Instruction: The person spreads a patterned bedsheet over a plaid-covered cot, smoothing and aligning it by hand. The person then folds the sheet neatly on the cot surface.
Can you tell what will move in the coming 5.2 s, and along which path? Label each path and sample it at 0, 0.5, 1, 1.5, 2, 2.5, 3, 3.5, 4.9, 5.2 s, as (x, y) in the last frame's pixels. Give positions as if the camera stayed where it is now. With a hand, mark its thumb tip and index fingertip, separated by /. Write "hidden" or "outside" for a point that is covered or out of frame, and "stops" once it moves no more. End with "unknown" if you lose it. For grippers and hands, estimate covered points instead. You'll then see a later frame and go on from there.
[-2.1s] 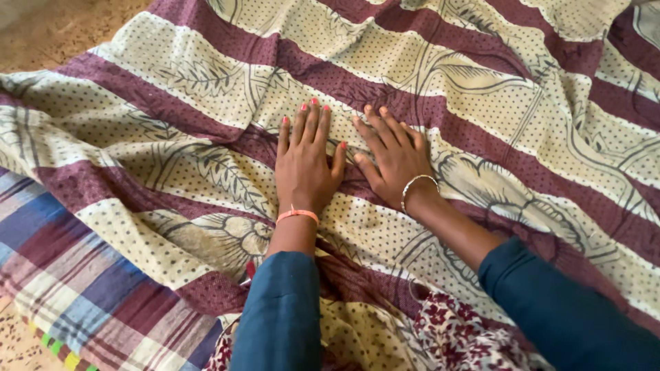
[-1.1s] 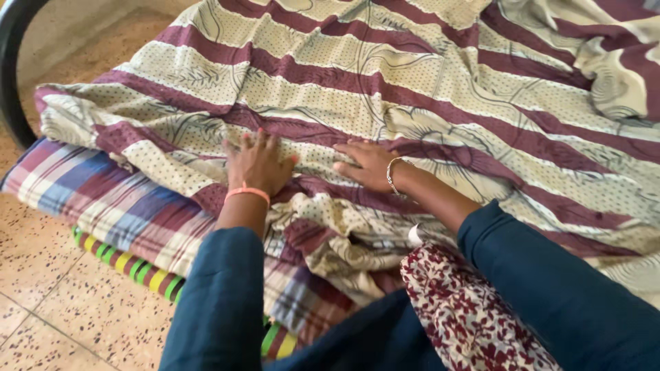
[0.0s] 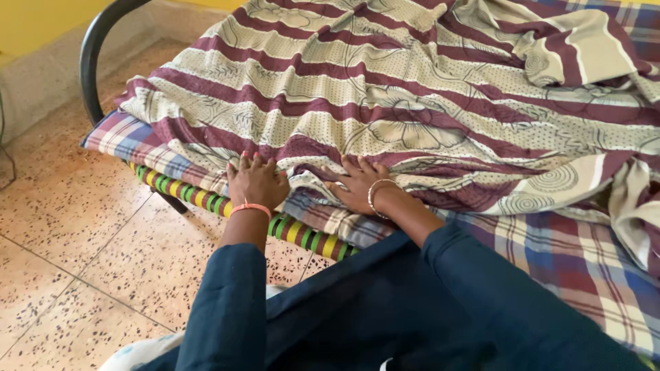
maroon and beige striped floral bedsheet: (387, 91) (390, 86) (399, 84) (399, 87) (398, 87) (405, 91) (396, 88) (386, 93) (366, 82) (360, 87)
left hand: (280, 174)/(271, 159) (280, 180)/(271, 168) (290, 189)/(266, 173) (288, 190)/(266, 175) (288, 192)/(266, 176) (287, 183)/(269, 171) (235, 134)/(170, 151) (187, 130)/(195, 136) (129, 123)/(143, 133) (123, 118)/(120, 129)
right hand: (330, 190)/(327, 170) (330, 193)/(323, 171) (325, 194)/(321, 173) (321, 195)/(319, 173) (321, 198)/(318, 175) (324, 210)/(331, 181) (294, 152)/(287, 133) (254, 152)/(262, 143) (220, 128)/(228, 113) (202, 136)/(222, 95)

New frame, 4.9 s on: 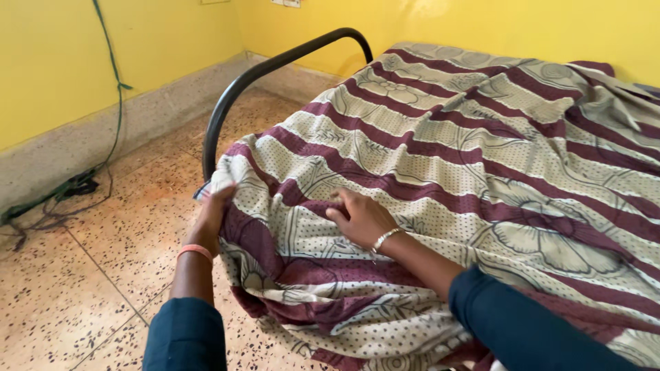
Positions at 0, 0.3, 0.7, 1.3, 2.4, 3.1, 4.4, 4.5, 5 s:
maroon and beige striped floral bedsheet: (500, 183) (486, 184) (469, 180) (479, 183) (586, 238) (601, 272) (613, 283) (629, 286) (624, 293)
left hand: (229, 189)/(237, 196) (224, 182)/(217, 189) (193, 187)/(174, 201) (284, 199)/(262, 177) (465, 352)/(442, 295) (343, 304)/(342, 261) (385, 305)/(338, 260) (389, 311)/(338, 261) (382, 347)/(373, 281)
right hand: (327, 213)/(335, 194) (299, 212)/(324, 169) (300, 165)/(306, 175) (291, 240)/(289, 216) outside/(479, 314) (392, 283)/(397, 271) outside outside (415, 255)/(426, 249)

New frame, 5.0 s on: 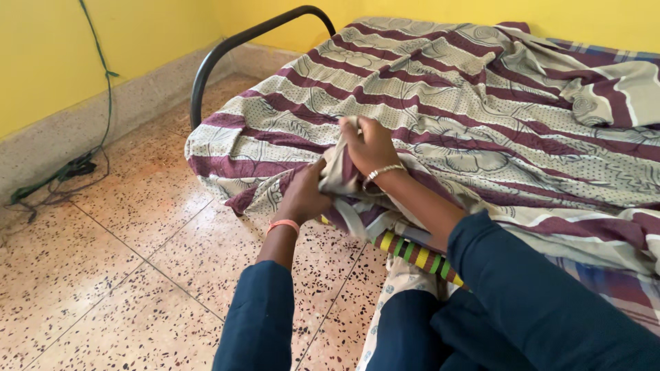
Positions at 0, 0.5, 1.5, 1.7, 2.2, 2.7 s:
maroon and beige striped floral bedsheet: (459, 134) (451, 131) (435, 133) (435, 123) (432, 116) (433, 112)
left hand: (331, 193)/(324, 156) (291, 169)/(274, 138) (212, 111)/(193, 97) (227, 162)/(218, 149) (302, 167)/(260, 160) (258, 146)/(226, 156)
right hand: (342, 125)/(355, 131) (387, 183)/(386, 166) (382, 204)/(380, 194) (381, 225)/(370, 210) (350, 244)/(325, 213) (356, 160)/(358, 152)

